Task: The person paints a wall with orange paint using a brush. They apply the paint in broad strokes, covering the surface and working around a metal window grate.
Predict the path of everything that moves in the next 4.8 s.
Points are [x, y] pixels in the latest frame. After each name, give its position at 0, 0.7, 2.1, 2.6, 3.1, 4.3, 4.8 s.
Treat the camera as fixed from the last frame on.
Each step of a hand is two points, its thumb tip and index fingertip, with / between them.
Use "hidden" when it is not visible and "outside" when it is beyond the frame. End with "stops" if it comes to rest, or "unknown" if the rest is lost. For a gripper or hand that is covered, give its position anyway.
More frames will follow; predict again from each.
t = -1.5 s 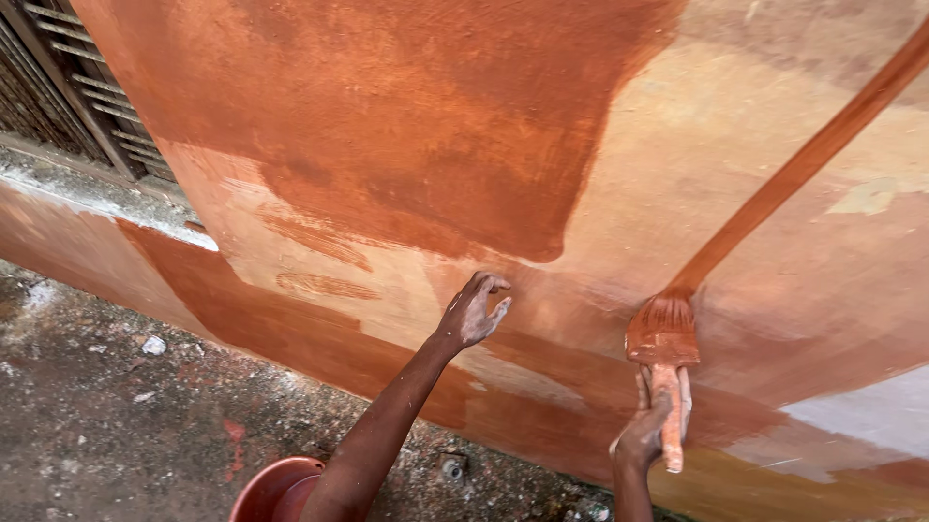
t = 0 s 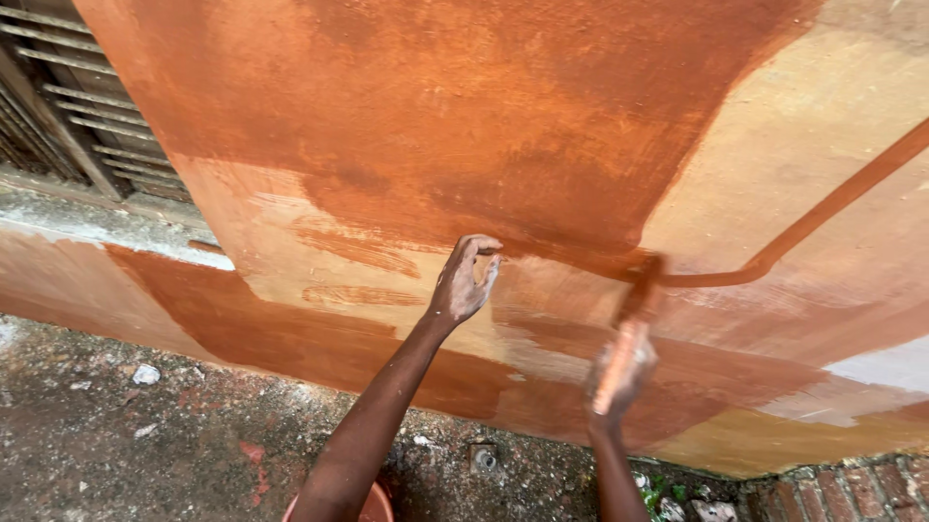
orange paint brush: [631, 328] [670, 329] [651, 321] [697, 302] [840, 271] [809, 248] [685, 283]
left hand: [498, 260]/[497, 244] [574, 256]/[569, 239] [634, 231]/[630, 213] [605, 214]/[602, 196] [582, 216]/[579, 198] [628, 184]/[627, 162] [647, 165]/[645, 140]
right hand: [616, 347]/[638, 330] [652, 349]/[682, 331] [655, 349]/[675, 319] [680, 322]/[709, 296] [783, 299]/[844, 277] [777, 288]/[834, 259] [690, 303]/[688, 269]

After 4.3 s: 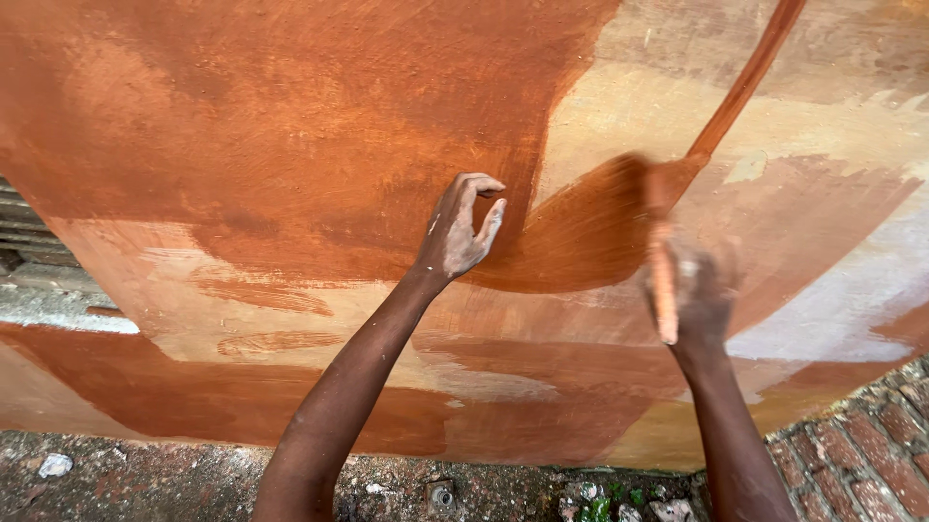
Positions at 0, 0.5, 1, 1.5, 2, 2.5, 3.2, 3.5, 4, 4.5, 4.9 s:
orange paint brush: [660, 244] [569, 287] [587, 258] [740, 185] [797, 155] [674, 275] [816, 235] [797, 247] [918, 264] [872, 276] [711, 318]
left hand: [501, 206]/[496, 187] [514, 187]/[508, 166] [530, 164]/[523, 139] [523, 161]/[520, 136] [584, 168]/[586, 144] [594, 192]/[594, 168] [624, 228]/[624, 208] [650, 231]/[654, 212] [665, 235]/[667, 217] [689, 239]/[692, 218] [685, 232]/[688, 214]
right hand: [645, 281]/[679, 250] [577, 304]/[567, 273] [589, 295]/[589, 260] [724, 230]/[735, 199] [784, 215]/[795, 179] [692, 292]/[671, 263] [805, 258]/[816, 234] [780, 283]/[794, 256] [892, 274]/[904, 260] [858, 286]/[868, 274] [718, 344]/[711, 327]

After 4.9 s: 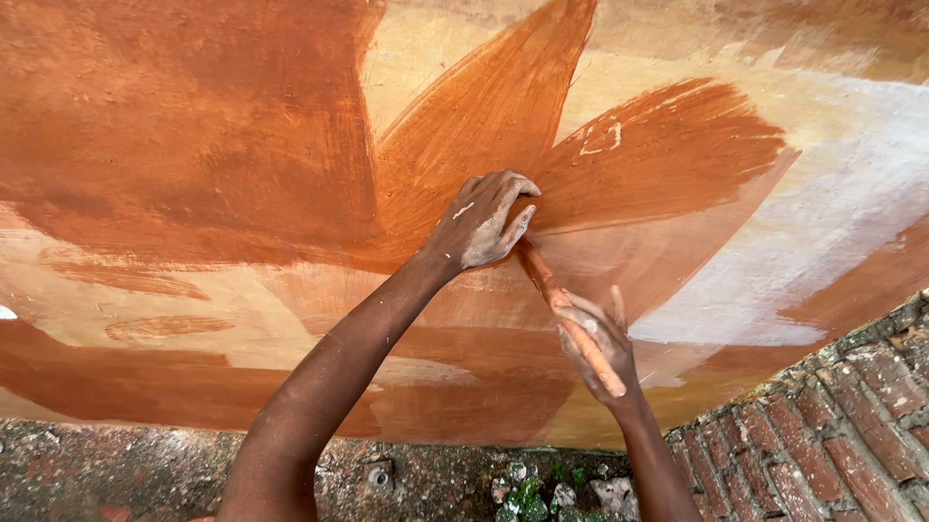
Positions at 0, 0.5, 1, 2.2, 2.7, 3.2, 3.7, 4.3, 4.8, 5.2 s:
orange paint brush: [563, 307] [541, 307] [558, 323] [501, 325] [466, 326] [427, 318] [378, 302] [449, 286] [407, 304] [495, 287]
left hand: [529, 214]/[531, 194] [495, 223]/[497, 203] [454, 227]/[455, 210] [358, 242]/[359, 227] [260, 244]/[257, 225] [236, 251]/[232, 235] [231, 235]/[229, 218] [273, 223]/[273, 206] [309, 208]/[307, 191] [350, 207]/[353, 189]
right hand: [567, 334]/[563, 316] [531, 330]/[538, 310] [537, 332]/[544, 318] [495, 326]/[501, 321] [449, 329]/[463, 324] [414, 328]/[430, 317] [367, 319]/[382, 301] [445, 300]/[446, 292] [420, 321]/[422, 303] [478, 302]/[490, 286]

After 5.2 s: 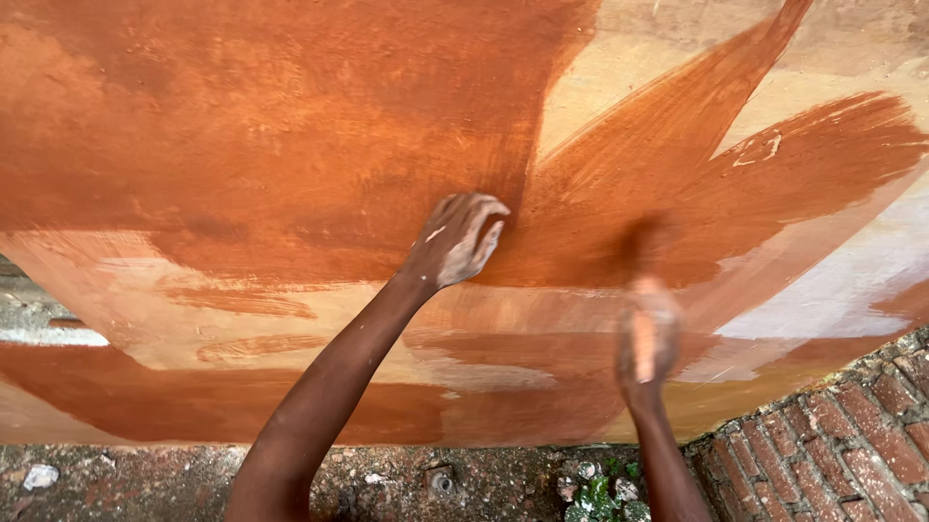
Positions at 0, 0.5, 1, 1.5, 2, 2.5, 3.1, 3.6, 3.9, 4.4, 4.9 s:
orange paint brush: [646, 297] [690, 270] [691, 228] [607, 252] [535, 297] [570, 253] [575, 239] [673, 120] [538, 280] [592, 197] [691, 76]
left hand: [499, 227]/[504, 209] [505, 207]/[516, 185] [471, 192]/[486, 148] [475, 194]/[495, 153] [453, 202]/[479, 162] [409, 209]/[427, 165] [420, 200]/[441, 159] [422, 217]/[443, 174] [427, 205]/[445, 155] [455, 184]/[466, 129] [498, 158]/[509, 100]
right hand: [631, 313]/[637, 296] [657, 283]/[664, 266] [669, 254]/[679, 236] [600, 280]/[602, 252] [541, 323]/[531, 310] [563, 283]/[558, 262] [570, 264]/[572, 242] [649, 168]/[655, 141] [546, 300]/[527, 282] [605, 233]/[569, 209] [691, 141]/[661, 107]

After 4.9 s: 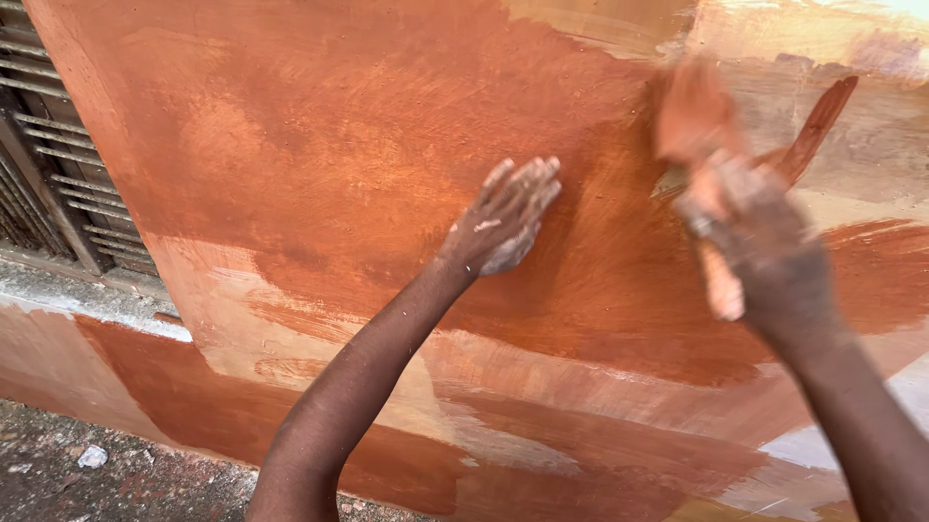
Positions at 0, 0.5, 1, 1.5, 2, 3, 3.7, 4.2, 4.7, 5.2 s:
orange paint brush: [707, 181] [802, 168] [776, 225] [688, 323] [727, 348] [735, 210] [640, 220] [480, 302] [450, 285] [393, 251]
left hand: [542, 223]/[558, 178] [551, 214]/[563, 167] [579, 225]/[593, 180] [579, 232]/[596, 189] [592, 252]/[608, 213] [525, 245]/[535, 208] [478, 291]/[475, 251] [504, 375]/[478, 303] [451, 323]/[456, 279] [409, 306]/[404, 274]
right hand: [706, 235]/[679, 201] [776, 203]/[776, 186] [773, 252]/[759, 233] [686, 339]/[676, 323] [746, 382]/[715, 349] [732, 255]/[715, 225] [636, 256]/[631, 230] [469, 346]/[494, 302] [435, 340]/[467, 288] [483, 275]/[520, 241]

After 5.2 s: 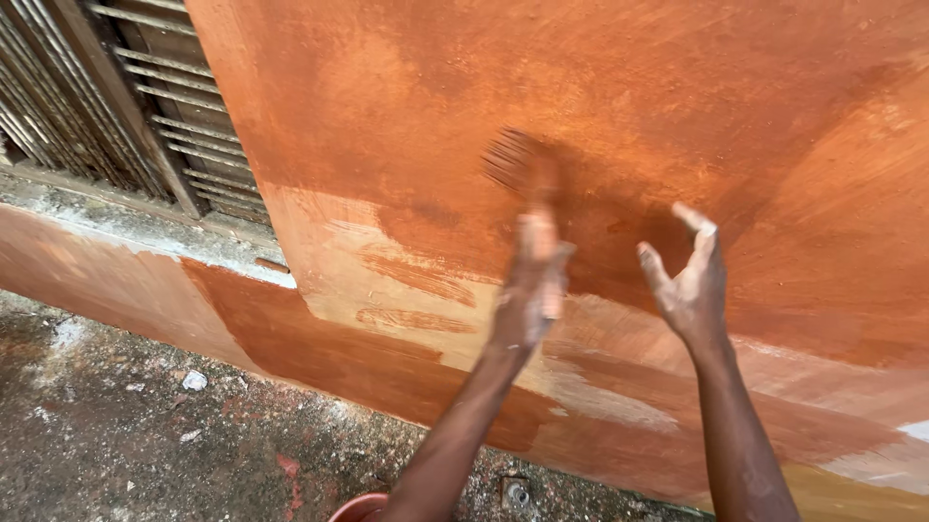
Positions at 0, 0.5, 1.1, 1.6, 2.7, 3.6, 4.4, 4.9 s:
orange paint brush: [541, 220] [481, 228] [526, 243] [454, 254] [584, 281] [467, 176] [495, 157] [517, 133]
left hand: [552, 281]/[562, 248] [487, 271]/[498, 250] [542, 295]/[550, 276] [468, 294]/[471, 266] [567, 298]/[580, 269] [483, 224]/[494, 197] [500, 198]/[493, 148] [511, 198]/[542, 163]
right hand: [638, 249]/[683, 210] [663, 193]/[692, 175] [639, 174]/[701, 114] [644, 167]/[698, 113] [687, 194]/[737, 154] [662, 198]/[719, 131] [662, 195]/[733, 119] [647, 248]/[693, 176]

